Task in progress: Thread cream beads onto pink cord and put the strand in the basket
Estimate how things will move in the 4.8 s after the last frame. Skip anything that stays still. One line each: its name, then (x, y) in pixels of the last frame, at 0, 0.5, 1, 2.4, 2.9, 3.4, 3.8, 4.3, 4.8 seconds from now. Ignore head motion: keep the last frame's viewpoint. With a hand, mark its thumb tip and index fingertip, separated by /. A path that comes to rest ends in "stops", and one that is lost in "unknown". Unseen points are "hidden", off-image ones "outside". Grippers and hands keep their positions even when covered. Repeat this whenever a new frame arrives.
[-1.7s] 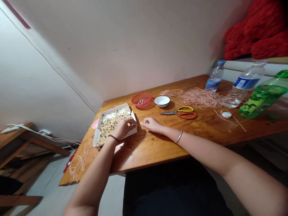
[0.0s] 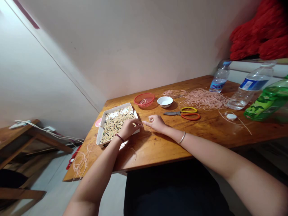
left hand: (143, 125)/(142, 126) (143, 125)/(142, 125) (142, 124)/(141, 125) (142, 125)/(140, 126) (142, 125)/(140, 127) (142, 126)/(140, 127) (142, 125)/(142, 126) (142, 123)/(139, 121) (141, 123)/(139, 121)

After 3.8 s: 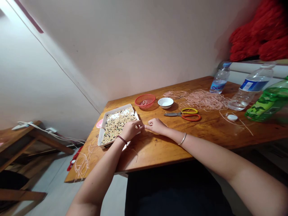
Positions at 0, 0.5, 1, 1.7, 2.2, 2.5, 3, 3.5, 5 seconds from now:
left hand: (143, 126)/(143, 127) (143, 124)/(140, 122) (142, 124)/(140, 122) (144, 124)/(140, 123) (143, 123)/(139, 123) (143, 123)/(140, 123) stops
right hand: (144, 126)/(154, 127) (147, 121)/(153, 125) (148, 120)/(153, 124) (149, 120)/(151, 125) (145, 120)/(153, 124) stops

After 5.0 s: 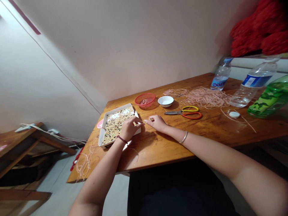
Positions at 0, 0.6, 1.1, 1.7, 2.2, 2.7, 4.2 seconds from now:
left hand: (143, 123)/(142, 123) (142, 122)/(144, 121) (139, 119)/(141, 119) (140, 119)/(139, 116) (131, 114)/(132, 115) (126, 123)/(129, 123) (139, 124)/(137, 121)
right hand: (145, 120)/(152, 124) (147, 115)/(149, 124) (149, 112)/(149, 120) (146, 115)/(143, 125) (146, 120)/(147, 123) (147, 121)/(148, 123) (146, 121)/(149, 123)

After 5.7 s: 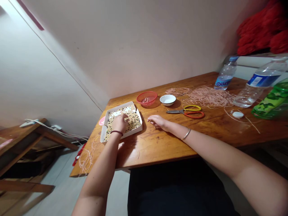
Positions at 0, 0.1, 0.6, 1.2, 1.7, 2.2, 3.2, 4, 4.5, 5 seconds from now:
pink cord with threaded beads: (151, 122) (151, 122) (151, 122) (150, 122) (149, 123) (149, 123) (151, 125) (154, 119) stops
handful of cream beads: hidden hidden hidden (135, 121) (137, 122) (138, 123) (141, 124) hidden hidden hidden
left hand: (130, 119)/(129, 118) (133, 121)/(131, 120) (134, 120)/(135, 121) (141, 121)/(141, 120) (144, 123)/(144, 122) (144, 122)/(144, 121) (149, 124)/(146, 125) (136, 122)/(136, 122) (139, 115)/(140, 113) outside/(205, 210)
right hand: (148, 119)/(151, 121) (148, 119)/(151, 121) (148, 119)/(150, 121) (146, 120)/(151, 122) (146, 121)/(154, 124) (145, 122)/(153, 125) (146, 123)/(151, 127) (149, 114)/(154, 118) stops

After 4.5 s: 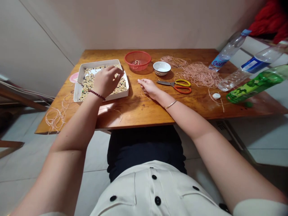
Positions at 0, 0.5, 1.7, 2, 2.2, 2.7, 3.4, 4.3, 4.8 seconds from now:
pink cord with threaded beads: (142, 86) (143, 87) (146, 86) (142, 87) (140, 88) (133, 90) (134, 92) (136, 90) (138, 88)
left hand: (124, 76)/(125, 76) (154, 163)/(167, 158) unknown
right hand: (138, 80)/(141, 84) (139, 79)/(141, 84) (127, 85)/(131, 87) unknown

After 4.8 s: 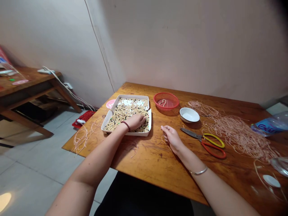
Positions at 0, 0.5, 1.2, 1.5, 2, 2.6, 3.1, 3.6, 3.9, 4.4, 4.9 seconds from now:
left hand: (147, 118)/(142, 123) (138, 111)/(133, 112) (135, 110)/(136, 107) (134, 110)/(138, 107) (135, 110)/(138, 107) (136, 110)/(138, 107) (135, 111)/(138, 107) (132, 109)/(137, 106) (136, 113)/(138, 106) stops

